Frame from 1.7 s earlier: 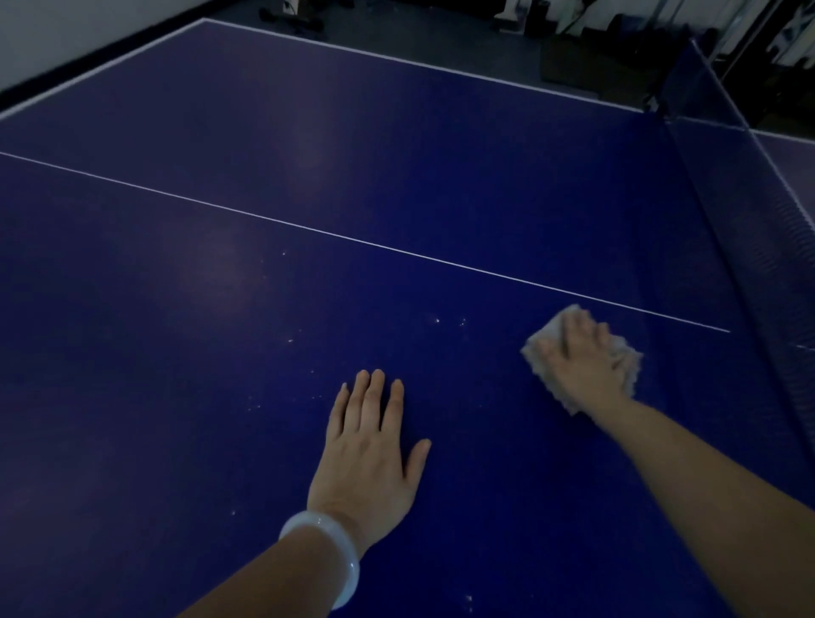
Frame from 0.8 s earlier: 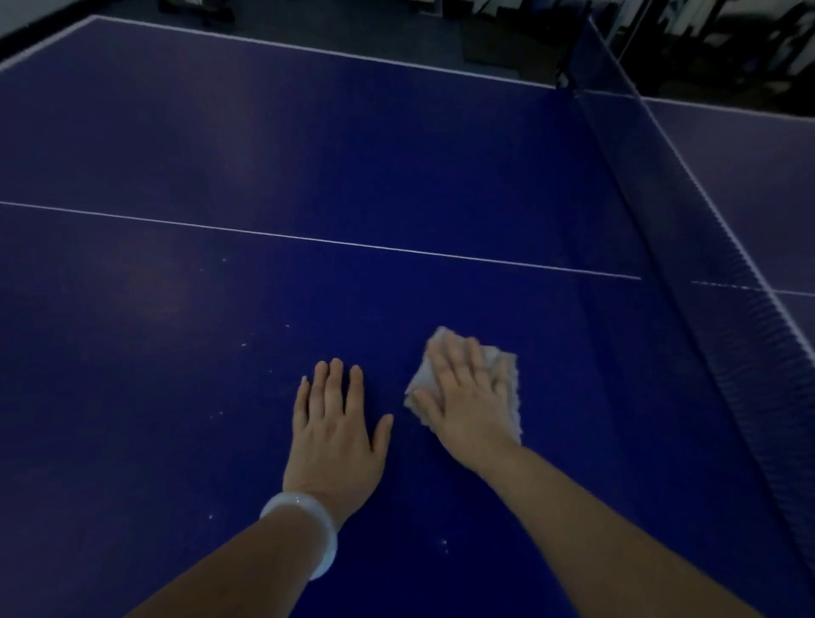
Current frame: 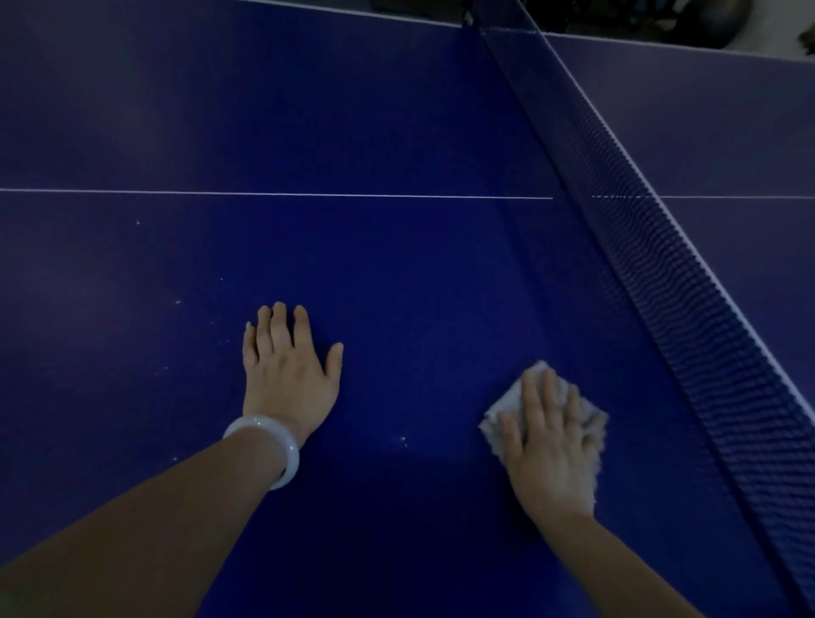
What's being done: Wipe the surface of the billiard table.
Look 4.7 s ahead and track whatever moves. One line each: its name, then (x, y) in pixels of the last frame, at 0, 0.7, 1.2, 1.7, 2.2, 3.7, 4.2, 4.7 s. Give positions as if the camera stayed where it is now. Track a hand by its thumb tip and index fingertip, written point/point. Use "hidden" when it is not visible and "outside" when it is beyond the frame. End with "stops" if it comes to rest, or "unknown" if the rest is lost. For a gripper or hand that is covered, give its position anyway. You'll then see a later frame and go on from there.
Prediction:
grey cleaning rag: (545, 427) (533, 431) (485, 455) (528, 508) (572, 577) (204, 611) (140, 499) (262, 411)
left hand: (335, 344)/(294, 308) outside/(270, 562) outside/(267, 558) outside/(266, 557) outside/(267, 558) outside (11, 549)/outside outside
right hand: (513, 409)/(540, 370) (497, 418)/(517, 375) (444, 475)/(449, 407) (483, 520)/(492, 453) (520, 591)/(536, 516) (148, 609)/(202, 527) (72, 511)/(127, 436) (222, 400)/(266, 351)

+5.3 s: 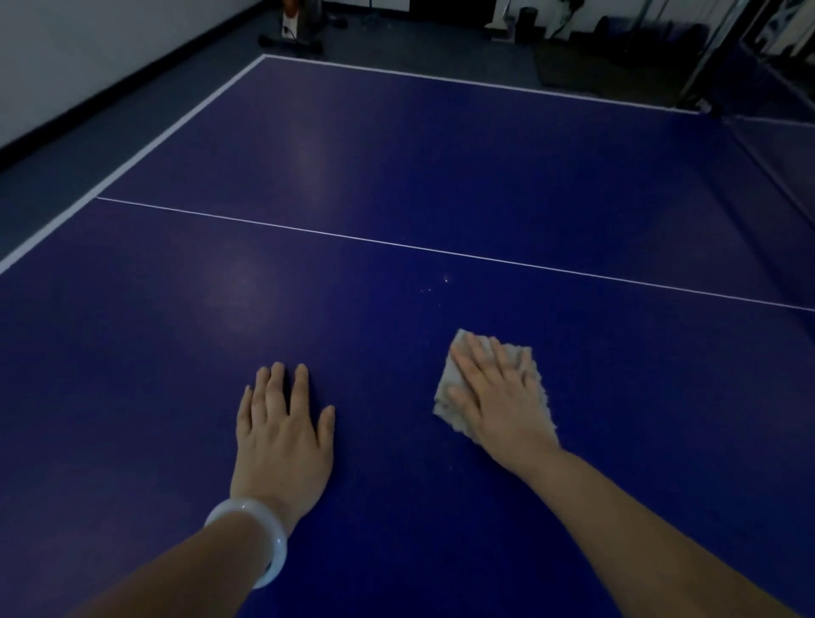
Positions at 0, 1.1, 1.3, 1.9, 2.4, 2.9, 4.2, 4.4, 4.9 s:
grey cleaning rag: (494, 385) (394, 310) (531, 320) (557, 468) (509, 473) (412, 461) (474, 376) (361, 459) (535, 551)
left hand: (325, 403)/(295, 359) (325, 402)/(296, 372) (325, 402)/(297, 364) (324, 403)/(295, 362) (215, 462)/(197, 407) (173, 484)/(162, 424) (174, 479)/(162, 423) (169, 478)/(157, 424) (182, 481)/(164, 425)
right hand: (460, 382)/(463, 338) (354, 319)/(362, 282) (490, 305)/(518, 284) (517, 449)/(552, 407) (464, 459)/(496, 414) (393, 488)/(384, 423) (427, 363)/(462, 336) (327, 473)/(354, 407) (491, 539)/(526, 479)

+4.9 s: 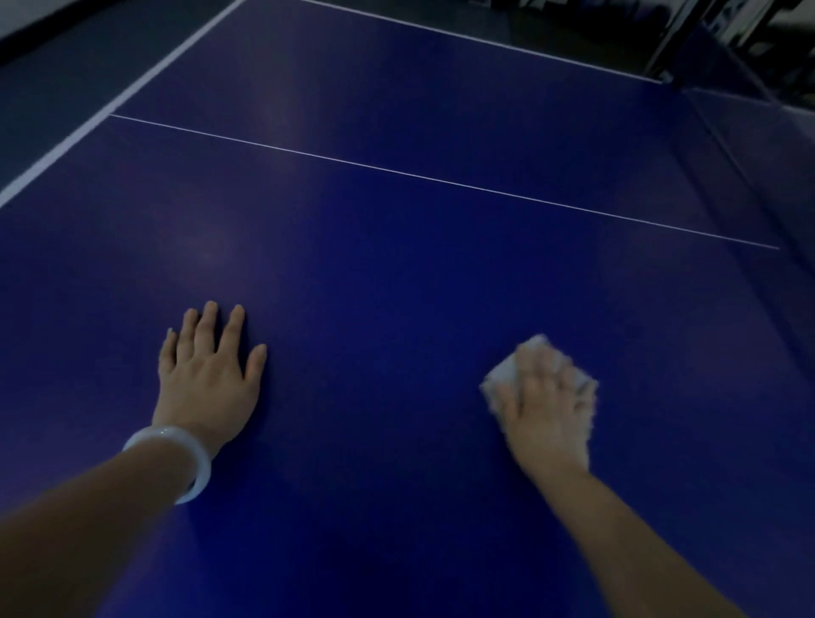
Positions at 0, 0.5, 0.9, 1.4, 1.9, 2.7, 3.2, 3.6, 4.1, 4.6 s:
grey cleaning rag: (541, 390) (594, 471) (489, 485) (414, 410) (322, 470) (308, 512) (284, 614) (186, 498) outside outside
left hand: (259, 344)/(233, 305) (258, 349)/(237, 312) (146, 501)/(107, 451) (102, 542)/(69, 478) (92, 547)/(58, 483) (101, 543)/(63, 487) (72, 583)/(72, 507) outside outside outside/(153, 565)
right hand: (508, 384)/(534, 343) (559, 453)/(591, 415) (452, 499)/(466, 444) (385, 406)/(403, 361) (298, 493)/(292, 438) (261, 534)/(296, 459) outside/(270, 545) (135, 480)/(187, 426) outside/(282, 592) outside

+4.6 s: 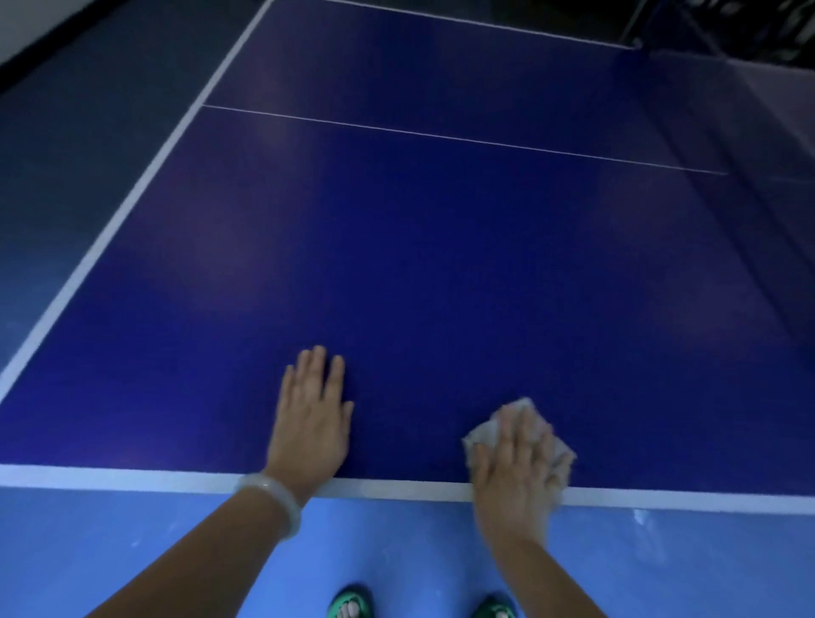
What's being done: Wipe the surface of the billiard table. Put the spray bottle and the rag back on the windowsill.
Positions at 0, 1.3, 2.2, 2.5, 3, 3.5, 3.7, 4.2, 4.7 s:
grey cleaning rag: (520, 452) (620, 423) (583, 524) outside outside outside outside outside outside
left hand: (344, 398)/(330, 365) (475, 399)/(441, 364) (474, 405)/(447, 356) (523, 477)/(512, 438) outside outside outside outside outside
right hand: (486, 443)/(508, 412) (596, 420)/(613, 394) (572, 530)/(572, 491) outside outside outside outside outside outside

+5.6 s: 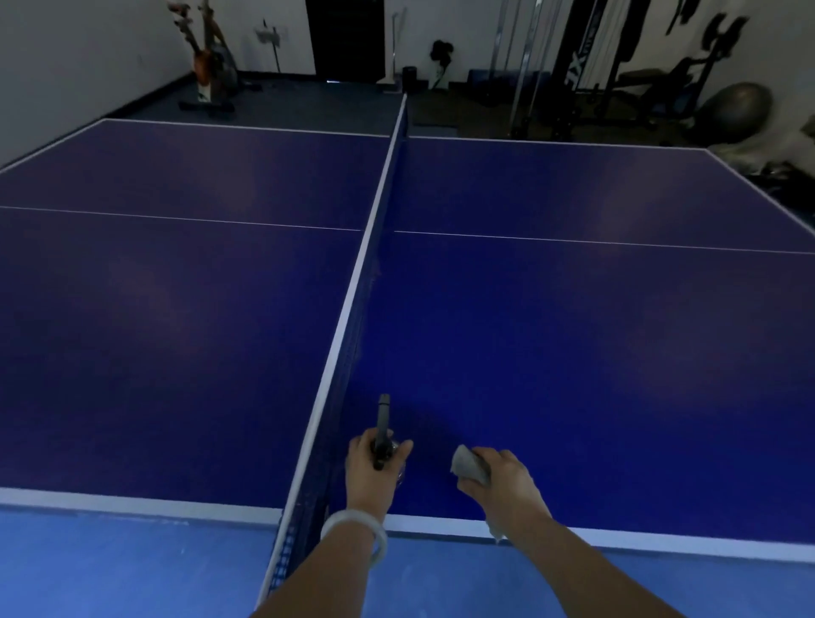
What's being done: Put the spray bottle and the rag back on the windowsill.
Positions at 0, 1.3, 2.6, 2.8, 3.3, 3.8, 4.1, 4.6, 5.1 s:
clear spray bottle with black trigger: (387, 449) outside hidden hidden hidden hidden hidden hidden hidden
left hand: (409, 446)/(397, 441) outside unknown

